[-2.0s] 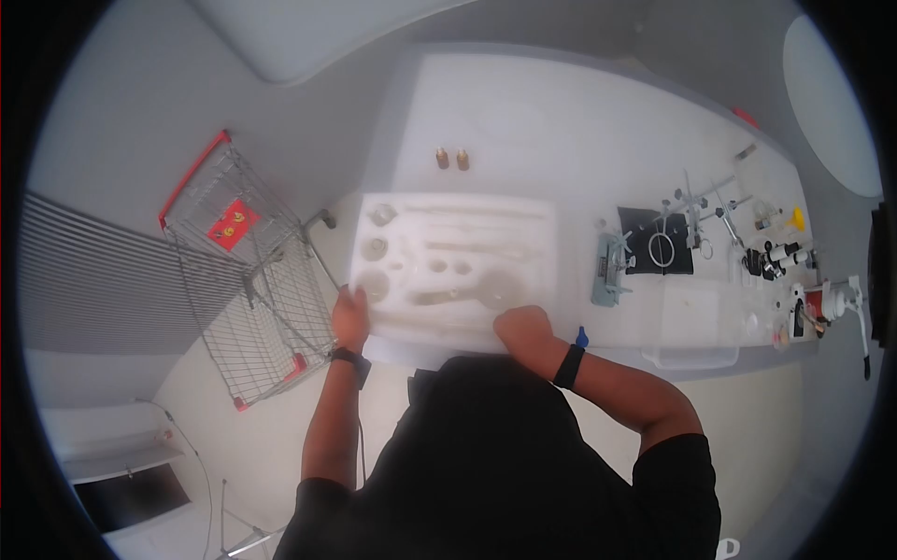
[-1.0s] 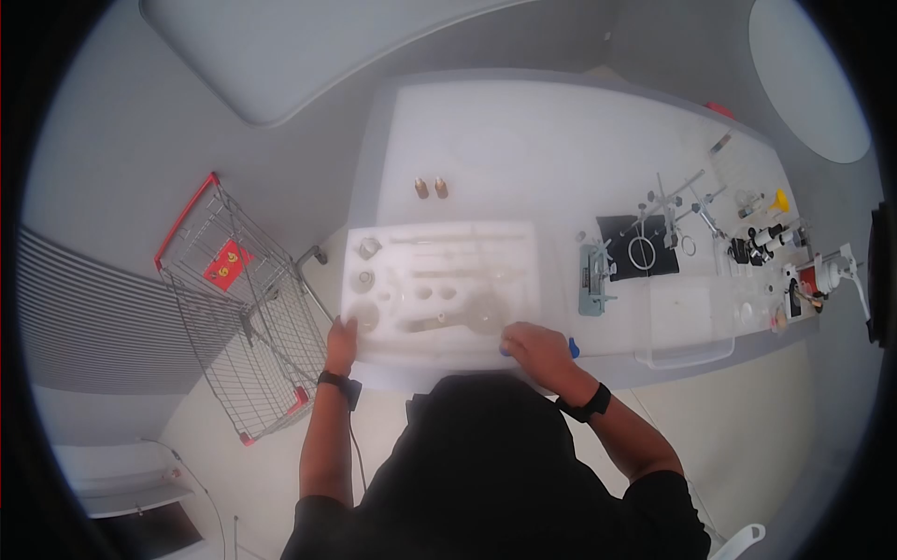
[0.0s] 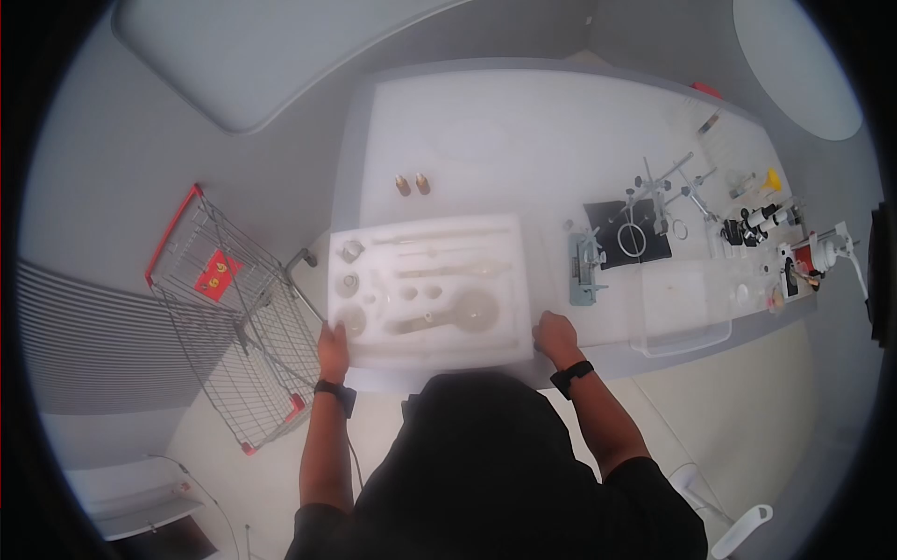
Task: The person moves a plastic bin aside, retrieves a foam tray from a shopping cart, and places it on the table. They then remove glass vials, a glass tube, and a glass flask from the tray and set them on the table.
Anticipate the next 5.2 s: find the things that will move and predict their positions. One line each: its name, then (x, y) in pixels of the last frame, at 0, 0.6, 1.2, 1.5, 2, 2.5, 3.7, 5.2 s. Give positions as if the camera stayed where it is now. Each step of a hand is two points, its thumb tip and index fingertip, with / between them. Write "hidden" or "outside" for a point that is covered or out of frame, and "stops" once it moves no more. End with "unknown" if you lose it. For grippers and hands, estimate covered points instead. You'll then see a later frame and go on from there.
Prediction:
round glass flask: (464, 311) (464, 311) (464, 311) (464, 311) (464, 311) (464, 311) (452, 310) (379, 302)
left hand: (338, 322)/(337, 318) (338, 322)/(339, 318) (341, 324)/(338, 322) (340, 322)/(337, 322) (340, 322)/(337, 322) (338, 321)/(335, 318) (334, 322)/(332, 312) (362, 316)/(367, 299)
right hand: (537, 328)/(544, 327) (536, 328)/(547, 328) (510, 307)/(517, 313) (486, 314)/(494, 318) (484, 311)/(490, 316) (447, 316)/(456, 312) (426, 312)/(436, 314) (383, 281)/(387, 280)

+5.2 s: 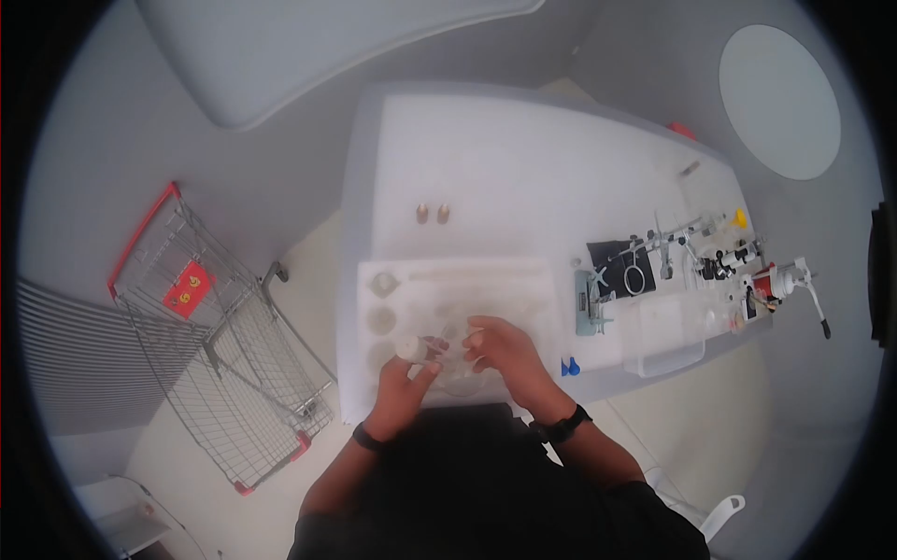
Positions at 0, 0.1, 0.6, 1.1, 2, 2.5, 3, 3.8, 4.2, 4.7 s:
round glass flask: (455, 350) (471, 340) (504, 274) (501, 161) (492, 164) (491, 173) stops
glass tube with bulge: (489, 308) (489, 308) (489, 308) (489, 308) (489, 308) (489, 308) (489, 308) (489, 306) (488, 305) (528, 294)
left hand: (440, 366)/(441, 347) (437, 344)/(443, 337) (469, 271)/(464, 253) (423, 339)/(423, 330) (423, 331)/(421, 324) (418, 365)/(419, 350) (411, 385)/(412, 368) (420, 386)/(417, 367) (417, 385)/(414, 367) (448, 372)/(445, 352)
right hand: (478, 334)/(468, 329) (479, 353)/(484, 317) (505, 295)/(526, 244) (489, 173)/(517, 166) (480, 171)/(510, 164) (501, 266)/(502, 260) (488, 311)/(488, 305) (479, 315)/(484, 307) (485, 315)/(495, 308) (531, 293)/(526, 299)

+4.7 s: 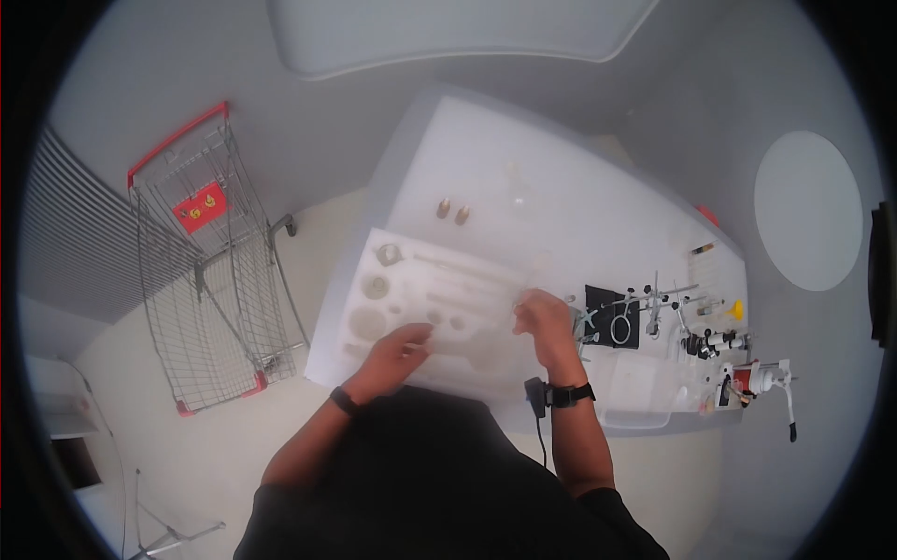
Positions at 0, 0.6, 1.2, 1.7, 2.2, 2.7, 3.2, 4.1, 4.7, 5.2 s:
glass tube with bulge: (521, 297) (467, 319) (577, 237) (559, 215) (556, 209) (558, 211) (557, 223) stops
thin glass tube: hidden hidden hidden hidden hidden hidden hidden hidden (409, 292) (401, 335)
left hand: (426, 348)/(428, 330) (473, 338)/(466, 312) (465, 344)/(466, 338) (450, 339)/(448, 340) (448, 332)/(448, 338) (448, 336)/(448, 339) (437, 345)/(437, 340) (392, 349)/(403, 348) (392, 351)/(405, 353) (392, 350)/(407, 345)
right hand: (525, 296)/(518, 301) (471, 323)/(468, 321) (574, 231)/(571, 233) (550, 226)/(557, 237) (549, 218)/(556, 226) (549, 226)/(557, 237) (554, 239)/(563, 241) (406, 297)/(416, 300) (405, 289)/(417, 293) (402, 326)/(410, 329)

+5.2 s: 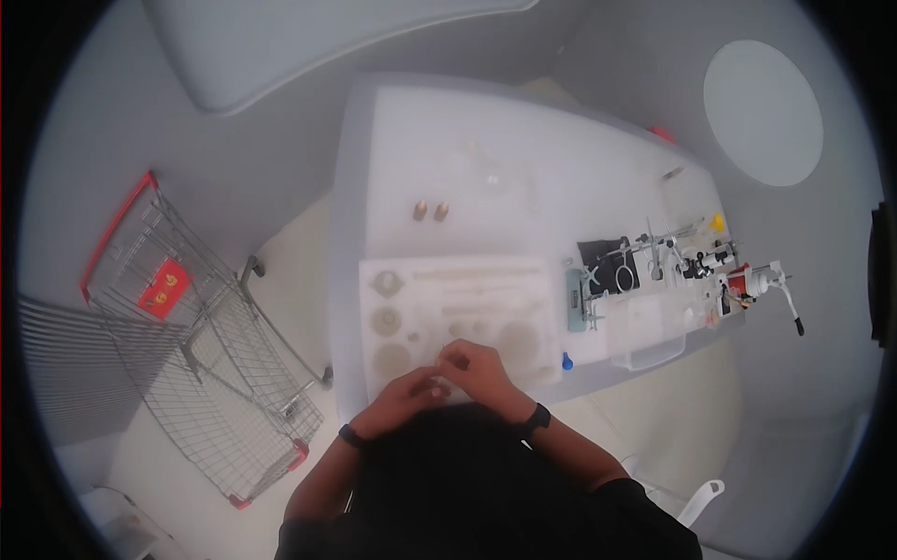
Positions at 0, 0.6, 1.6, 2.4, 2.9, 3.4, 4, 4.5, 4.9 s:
white foam tray: (460, 328) (460, 328) (448, 321) (430, 337) (426, 337) (426, 337) (430, 340) (435, 340) (441, 343)
thin glass tube: (439, 370) (452, 375) (526, 344) (578, 321) (528, 264) (525, 261) hidden hidden hidden
left hand: (437, 389)/(447, 376) (440, 383)/(439, 367) (386, 373)/(376, 360) (359, 391)/(352, 379) (358, 389)/(346, 379) (357, 389)/(347, 380) (357, 389)/(345, 380) (356, 389)/(345, 381) (370, 377)/(347, 362)
right hand: (439, 362)/(445, 360) (468, 382)/(469, 374) (529, 351)/(525, 341) (580, 327)/(580, 320) (525, 268)/(533, 263) (522, 266)/(530, 261) (556, 299)/(556, 295) (534, 339)/(538, 326) (518, 343)/(518, 337)

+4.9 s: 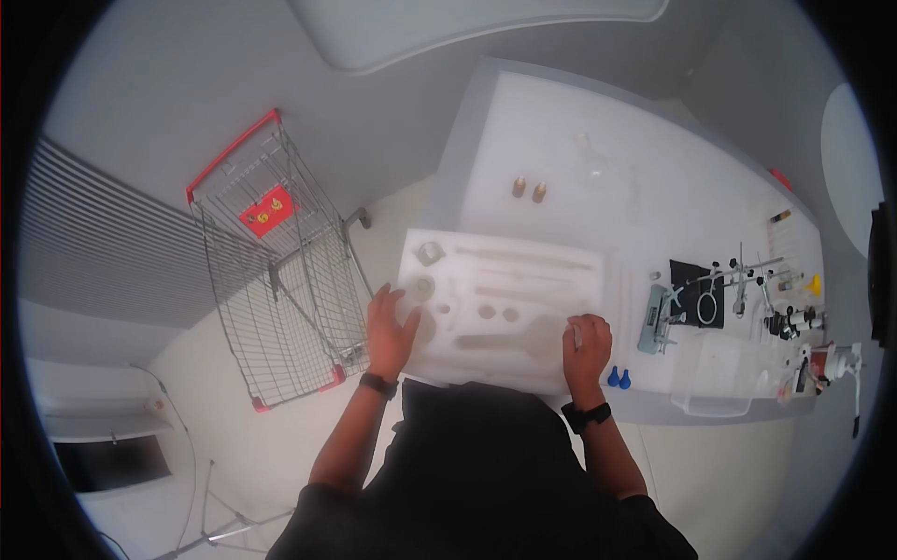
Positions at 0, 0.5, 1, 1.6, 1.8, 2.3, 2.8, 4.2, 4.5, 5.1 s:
small round glass jar: (419, 288) (417, 286) (424, 286) (521, 310) (577, 253) (574, 197) stops
left hand: (417, 315)/(401, 293) (426, 292)/(418, 279) (430, 289)/(429, 275) (495, 316)/(498, 290) (428, 297)/(420, 270) (409, 309)/(397, 291) (407, 306)/(393, 288) (404, 310)/(388, 292) (404, 312)/(389, 290) (399, 313)/(390, 285)
right hand: (571, 329)/(573, 322) (574, 327)/(576, 322) (563, 328)/(573, 313) (516, 327)/(529, 293) (561, 266)/(580, 240) (563, 210)/(571, 189) (562, 205)/(566, 184) (420, 250)/(426, 238) (409, 252)/(428, 231) (417, 243)/(433, 223)

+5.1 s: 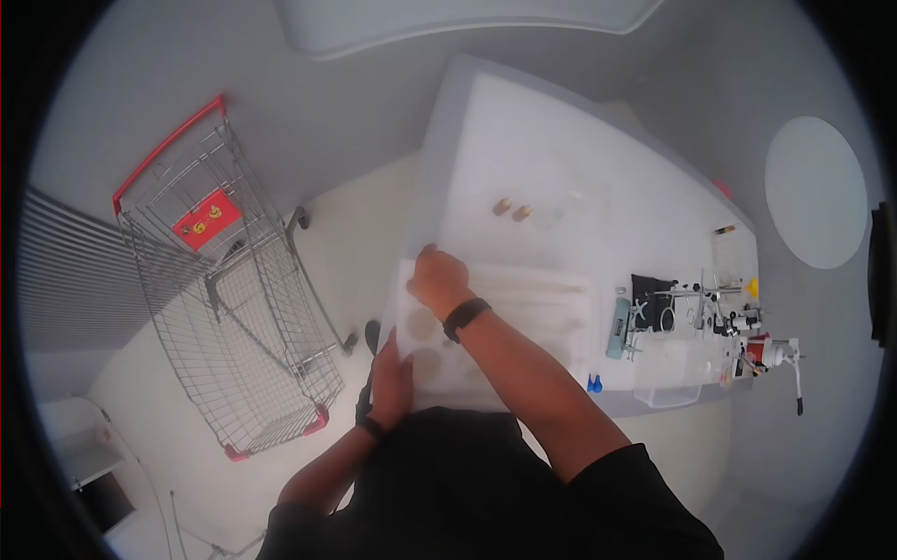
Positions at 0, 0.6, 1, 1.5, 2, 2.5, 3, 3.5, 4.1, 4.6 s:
clear wide-mouth glass bottle: hidden hidden (429, 283) (458, 364) (480, 364) (483, 344) (448, 332) (453, 325) (457, 315) (504, 309)
small glass stopper: hidden hidden hidden (475, 345) (516, 353) (603, 301) (583, 238) (566, 230) (566, 236) hidden
left hand: (408, 360)/(393, 329) (409, 366)/(391, 335) (412, 363)/(395, 332) (470, 379)/(451, 334) (502, 376)/(491, 342) (499, 362)/(486, 329) (468, 350)/(449, 319) (473, 340)/(455, 310) (475, 332)/(458, 298) (503, 330)/(490, 293)
right hand: (417, 278)/(431, 254) (412, 284)/(433, 269) (423, 280)/(440, 262) (464, 361)/(462, 336) (508, 360)/(512, 347) (590, 306)/(594, 299) (578, 243)/(585, 235) (562, 246)/(563, 236) (561, 259)/(564, 244) (513, 323)/(512, 286)

